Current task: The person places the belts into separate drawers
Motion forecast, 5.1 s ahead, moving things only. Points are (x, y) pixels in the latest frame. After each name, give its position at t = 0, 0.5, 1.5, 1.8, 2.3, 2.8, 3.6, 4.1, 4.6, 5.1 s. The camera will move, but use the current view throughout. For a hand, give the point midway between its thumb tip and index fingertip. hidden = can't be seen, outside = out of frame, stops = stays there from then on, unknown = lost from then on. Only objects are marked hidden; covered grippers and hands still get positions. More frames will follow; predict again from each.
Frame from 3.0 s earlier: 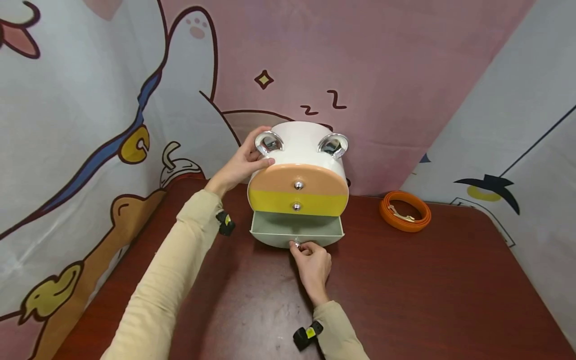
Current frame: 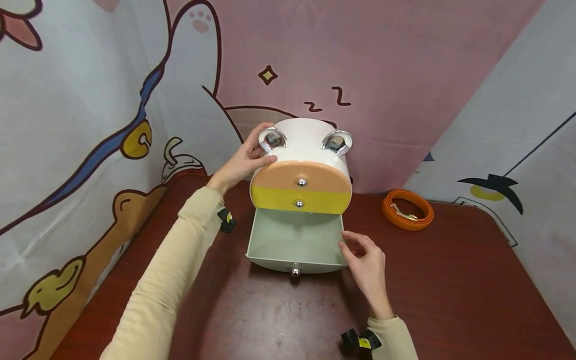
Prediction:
coiled orange belt: (408, 210) (408, 210) (408, 210) (408, 208) (406, 212) (404, 216) (396, 223) (387, 224) (376, 220) (372, 221)
right hand: (349, 239) (372, 232) (426, 217) (437, 213) (436, 215) (434, 218) (425, 225) (416, 222) (405, 215) (402, 214)

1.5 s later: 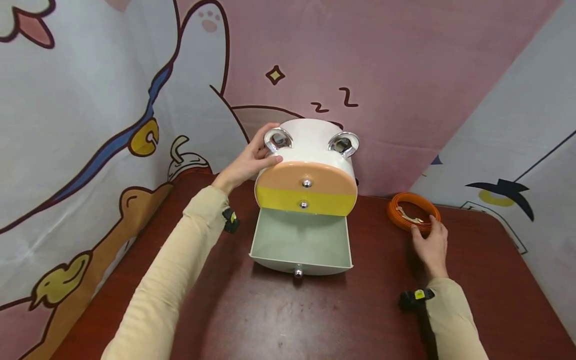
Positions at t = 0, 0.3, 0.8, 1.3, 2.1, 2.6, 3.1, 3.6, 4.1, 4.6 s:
coiled orange belt: (414, 213) (414, 212) (412, 216) (409, 220) (402, 226) (392, 227) (381, 223) (377, 224) (376, 229) (364, 236)
right hand: (433, 222) (444, 218) (443, 220) (440, 222) (432, 229) (422, 226) (411, 218) (408, 218) (406, 221) (396, 227)

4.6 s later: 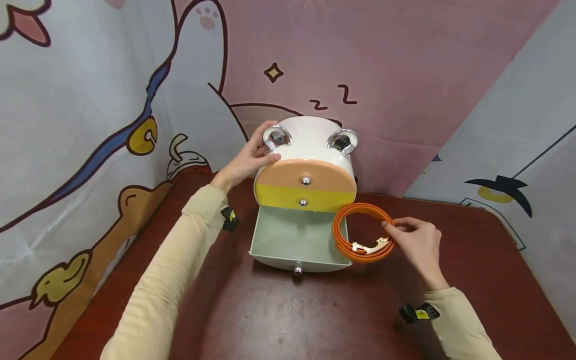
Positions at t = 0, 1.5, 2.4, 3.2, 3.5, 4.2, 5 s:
coiled orange belt: (364, 233) (315, 238) (299, 235) stops
right hand: (395, 224) (339, 222) (313, 236) (304, 265) (303, 274) (301, 279) (302, 266)

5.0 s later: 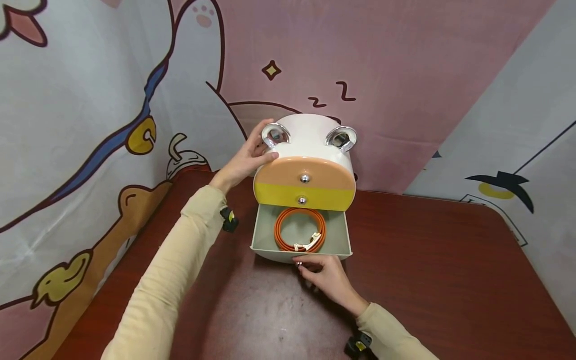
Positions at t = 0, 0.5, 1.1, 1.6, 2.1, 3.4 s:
pale green drawer: (301, 240) (300, 234) (300, 230) (301, 220) (301, 215) (302, 213)
right hand: (303, 264) (301, 255) (300, 244) (303, 228) (303, 221) (304, 222)

